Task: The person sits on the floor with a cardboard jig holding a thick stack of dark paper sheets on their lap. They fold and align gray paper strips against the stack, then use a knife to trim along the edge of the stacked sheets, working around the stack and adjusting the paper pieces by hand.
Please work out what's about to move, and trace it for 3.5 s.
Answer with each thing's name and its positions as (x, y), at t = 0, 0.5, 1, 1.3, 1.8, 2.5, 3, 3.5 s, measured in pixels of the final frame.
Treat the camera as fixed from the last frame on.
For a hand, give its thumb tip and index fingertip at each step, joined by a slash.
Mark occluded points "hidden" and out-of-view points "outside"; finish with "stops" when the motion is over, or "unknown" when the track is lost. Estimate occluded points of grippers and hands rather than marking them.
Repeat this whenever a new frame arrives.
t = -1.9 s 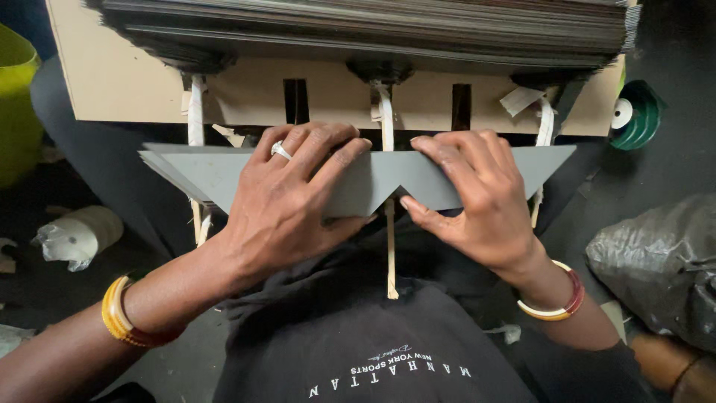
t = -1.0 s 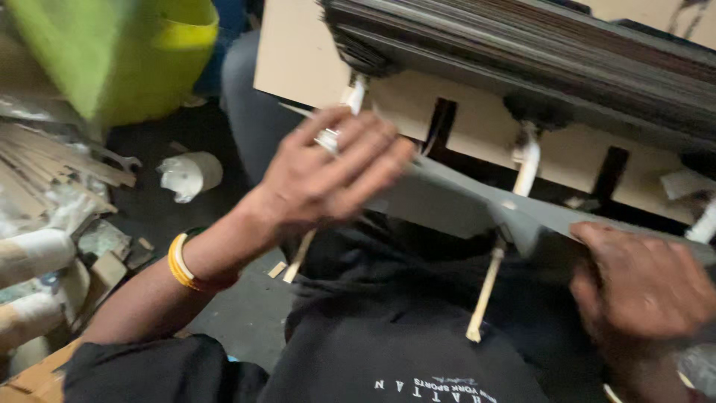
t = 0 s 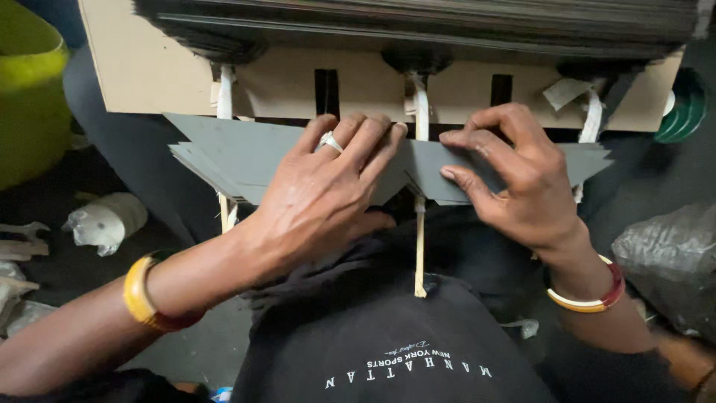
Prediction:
thin gray strip: hidden (398, 171) (410, 164) (396, 154) (374, 60) (344, 42) (346, 34) (371, 39)
left hand: (386, 222)/(394, 124) (386, 206)/(396, 132) (389, 183)/(409, 162) (313, 152)/(318, 129) (163, 23)/(132, 45) (166, 43)/(114, 56) (156, 36)/(119, 10) (164, 35)/(172, 31)
right hand: (446, 171)/(451, 139) (413, 203)/(436, 138) (471, 189)/(483, 172) (486, 179)/(479, 159) (488, 128)/(488, 109) (446, 89)/(443, 67) (452, 71)/(446, 51) (502, 61)/(500, 51)

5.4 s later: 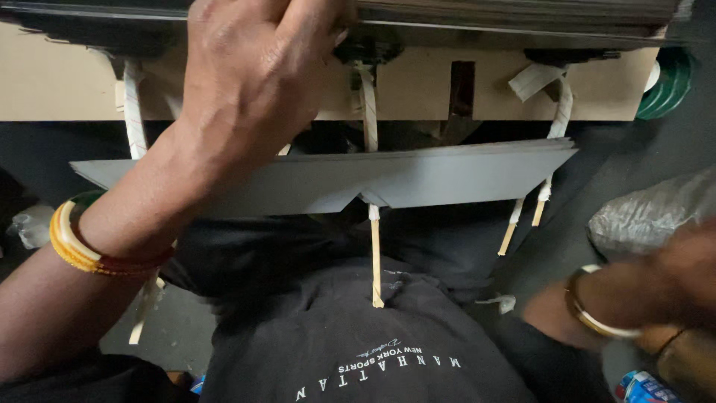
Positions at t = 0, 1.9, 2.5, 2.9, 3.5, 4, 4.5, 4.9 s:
bundle of gray notched strips: (341, 181) (341, 181) (341, 181) (341, 181) (341, 181) (341, 181) (331, 147) (336, 137)
left hand: (307, 22)/(327, 23) outside outside (133, 1)/outside outside outside (320, 187)/(314, 97) (310, 173)/(308, 114)
right hand: (641, 202)/(683, 203) (521, 42)/outside (530, 22)/(529, 36) (533, 31)/(528, 41) (535, 42)/(528, 35) (544, 38)/(530, 35) (399, 180)/(410, 102) (413, 173)/(412, 108)

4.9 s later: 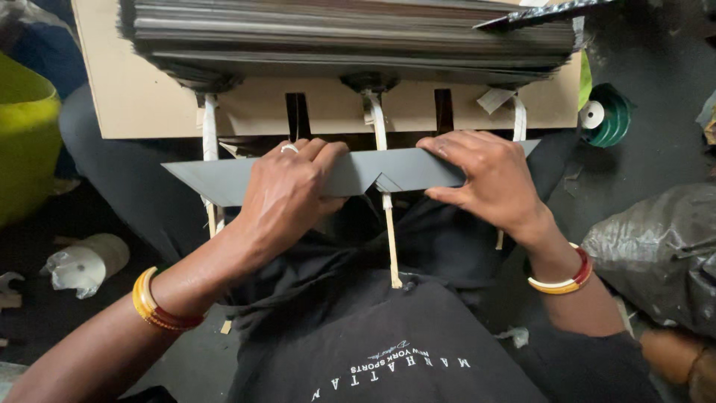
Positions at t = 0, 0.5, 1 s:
bundle of gray notched strips: (358, 172) (361, 176) (353, 203)
left hand: (338, 202)/(339, 150) (338, 208)/(343, 141) (127, 225)/(108, 185)
right hand: (428, 197)/(423, 142) (428, 195)/(423, 139) (607, 178)/(629, 156)

